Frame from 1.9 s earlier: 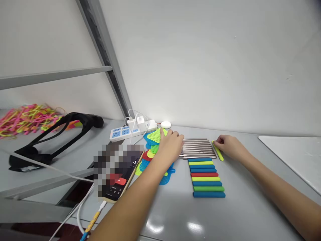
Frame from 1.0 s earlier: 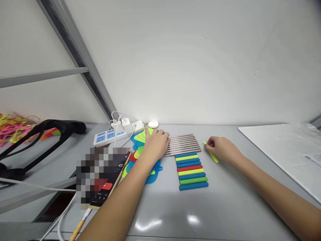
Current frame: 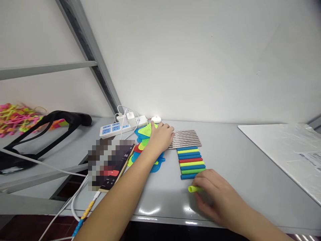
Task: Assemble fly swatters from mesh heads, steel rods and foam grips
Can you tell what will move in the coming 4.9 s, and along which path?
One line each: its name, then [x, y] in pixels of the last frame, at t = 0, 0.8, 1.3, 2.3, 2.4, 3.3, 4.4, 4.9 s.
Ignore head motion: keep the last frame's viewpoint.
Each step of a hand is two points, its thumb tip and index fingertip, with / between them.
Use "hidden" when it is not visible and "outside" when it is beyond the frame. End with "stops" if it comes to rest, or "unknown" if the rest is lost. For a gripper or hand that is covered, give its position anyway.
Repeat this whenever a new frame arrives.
yellow-green foam grip: [196, 189] [192, 181] [197, 181] stops
yellow-green mesh swatter head: [146, 130] [146, 130] [146, 130] [146, 130] [146, 130] [146, 130] [153, 128] [152, 132]
left hand: [174, 133]/[172, 134] [182, 133]/[181, 135] [193, 185]/[189, 166] [180, 185]/[183, 172] [183, 187]/[184, 171] [186, 196]/[179, 170] [159, 134]/[158, 128] [162, 134]/[159, 135]
right hand: [199, 193]/[193, 192] [198, 181]/[194, 172] [202, 184]/[209, 159] [204, 181]/[205, 161] [204, 181]/[205, 162] [219, 179]/[225, 157] [224, 178]/[225, 159] [225, 180]/[226, 160]

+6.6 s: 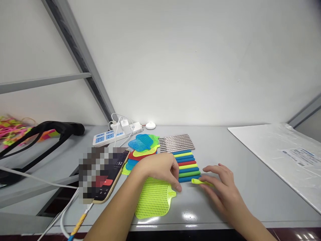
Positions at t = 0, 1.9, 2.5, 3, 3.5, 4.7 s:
yellow-green foam grip: [202, 181] [187, 148] [190, 155] [184, 151] [186, 153] [179, 152]
yellow-green mesh swatter head: [153, 198] [161, 202] stops
telescopic steel rod: hidden [221, 143] [209, 140] [210, 137] [209, 140] [205, 145]
left hand: [183, 194]/[178, 185] [193, 150]/[190, 146] [195, 155]/[191, 159] [191, 149]/[190, 149] [193, 153]/[190, 149] [153, 128]/[174, 133]
right hand: [205, 183]/[201, 181] [229, 126]/[232, 127] [224, 127]/[224, 131] [228, 127]/[226, 131] [217, 131]/[212, 137] [205, 144]/[198, 148]

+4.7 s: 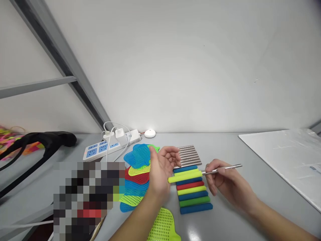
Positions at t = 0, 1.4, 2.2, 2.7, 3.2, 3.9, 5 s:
yellow-green foam grip: [185, 176] [205, 186] [165, 150] [171, 151] [172, 155] [183, 166] [187, 168]
yellow-green mesh swatter head: [164, 227] [164, 227] [166, 236] outside [244, 149] [243, 139] [245, 141]
telescopic steel rod: [219, 170] [238, 192] [177, 134] [183, 137] [183, 141] [204, 154] [208, 160]
left hand: [151, 147]/[178, 152] [221, 193]/[208, 177] [165, 152]/[167, 155] [170, 153]/[171, 155] [171, 157]/[172, 160] [188, 163]/[186, 170] [194, 168]/[185, 176]
right hand: [218, 167]/[209, 173] [227, 172]/[210, 172] outside outside [252, 172]/[252, 173] [241, 150]/[232, 155] [229, 153]/[227, 167]

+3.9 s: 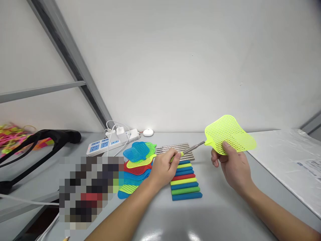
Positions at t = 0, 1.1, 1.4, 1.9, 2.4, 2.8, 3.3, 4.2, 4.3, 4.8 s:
yellow-green foam grip: [175, 157] [178, 160] [179, 159] [182, 157] [204, 180] [233, 213] [191, 169] [227, 199] [226, 198] hidden
yellow-green mesh swatter head: [229, 135] [231, 136] [231, 137] [228, 140] [242, 134] [186, 144] [153, 141] [169, 154] [170, 153] [133, 137]
telescopic steel rod: [194, 147] [196, 152] [195, 152] [195, 151] [215, 167] [197, 163] [178, 159] [194, 167] [193, 165] [175, 154]
left hand: [179, 155]/[177, 162] [184, 159]/[177, 166] [184, 160]/[179, 167] [184, 159]/[182, 160] [209, 183]/[208, 183] [208, 151]/[208, 157] [159, 139]/[173, 149] [188, 154]/[198, 167] [189, 155]/[199, 167] [150, 133]/[160, 144]
right hand: [223, 142]/[216, 146] [212, 144]/[212, 157] [211, 146]/[211, 159] [210, 145]/[210, 160] [217, 156]/[211, 169] [198, 168]/[209, 183] [189, 170]/[191, 182] [194, 167]/[200, 185] [194, 167]/[204, 185] [194, 166]/[204, 176]

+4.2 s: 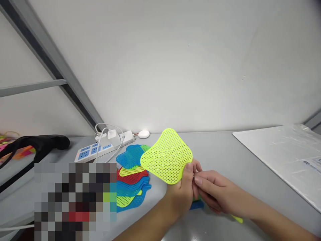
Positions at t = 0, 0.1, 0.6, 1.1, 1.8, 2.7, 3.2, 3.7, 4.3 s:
yellow-green foam grip: [236, 218] [235, 216] hidden hidden hidden [248, 162] [256, 151] [245, 164] [225, 139]
yellow-green mesh swatter head: [167, 157] [167, 155] [126, 140] [110, 145] [49, 136] [46, 151] [14, 143] outside hidden
telescopic steel rod: [194, 176] [193, 174] [172, 161] [171, 164] [155, 148] [149, 154] [143, 147] [111, 159] [106, 151]
left hand: [187, 162]/[199, 175] [188, 162]/[201, 176] [142, 138]/[155, 150] [192, 163]/[191, 181] [137, 137]/[148, 153] [163, 147]/[170, 164] [135, 136]/[142, 152] [179, 149]/[181, 168] [154, 137]/[155, 155]
right hand: [195, 177]/[202, 197] [194, 176]/[206, 197] [194, 173]/[206, 184] [197, 176]/[209, 185] [211, 157]/[216, 161] [205, 161]/[207, 161] [213, 151]/[216, 154] [201, 165]/[207, 167] [218, 142]/[221, 143]

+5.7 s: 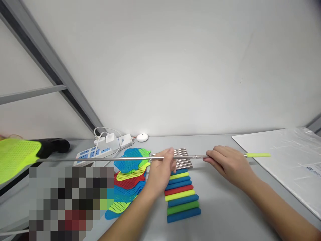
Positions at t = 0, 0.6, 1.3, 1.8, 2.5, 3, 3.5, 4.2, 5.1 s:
yellow-green foam grip: [258, 155] [264, 151] [266, 144] [296, 147] [277, 148] hidden hidden hidden hidden
yellow-green mesh swatter head: [16, 159] [23, 170] [59, 154] [84, 155] [60, 147] [29, 152] [22, 142] [12, 127] [62, 146]
telescopic steel rod: [140, 158] [143, 161] [178, 148] [201, 150] [169, 147] [137, 147] [109, 152] [110, 153] [155, 149]
left hand: [171, 148]/[169, 166] [161, 149]/[168, 167] [127, 143]/[144, 155] [143, 145]/[156, 158] [115, 139]/[122, 147] [99, 139]/[111, 147] [149, 143]/[155, 158] [173, 152]/[178, 170] [129, 138]/[137, 150]
right hand: [207, 158]/[211, 160] [207, 157]/[209, 156] [216, 148]/[215, 148] [215, 151]/[216, 149] [216, 148]/[219, 148] [221, 147]/[223, 149] [211, 155]/[212, 156] [193, 171]/[200, 176] [212, 155]/[222, 161]

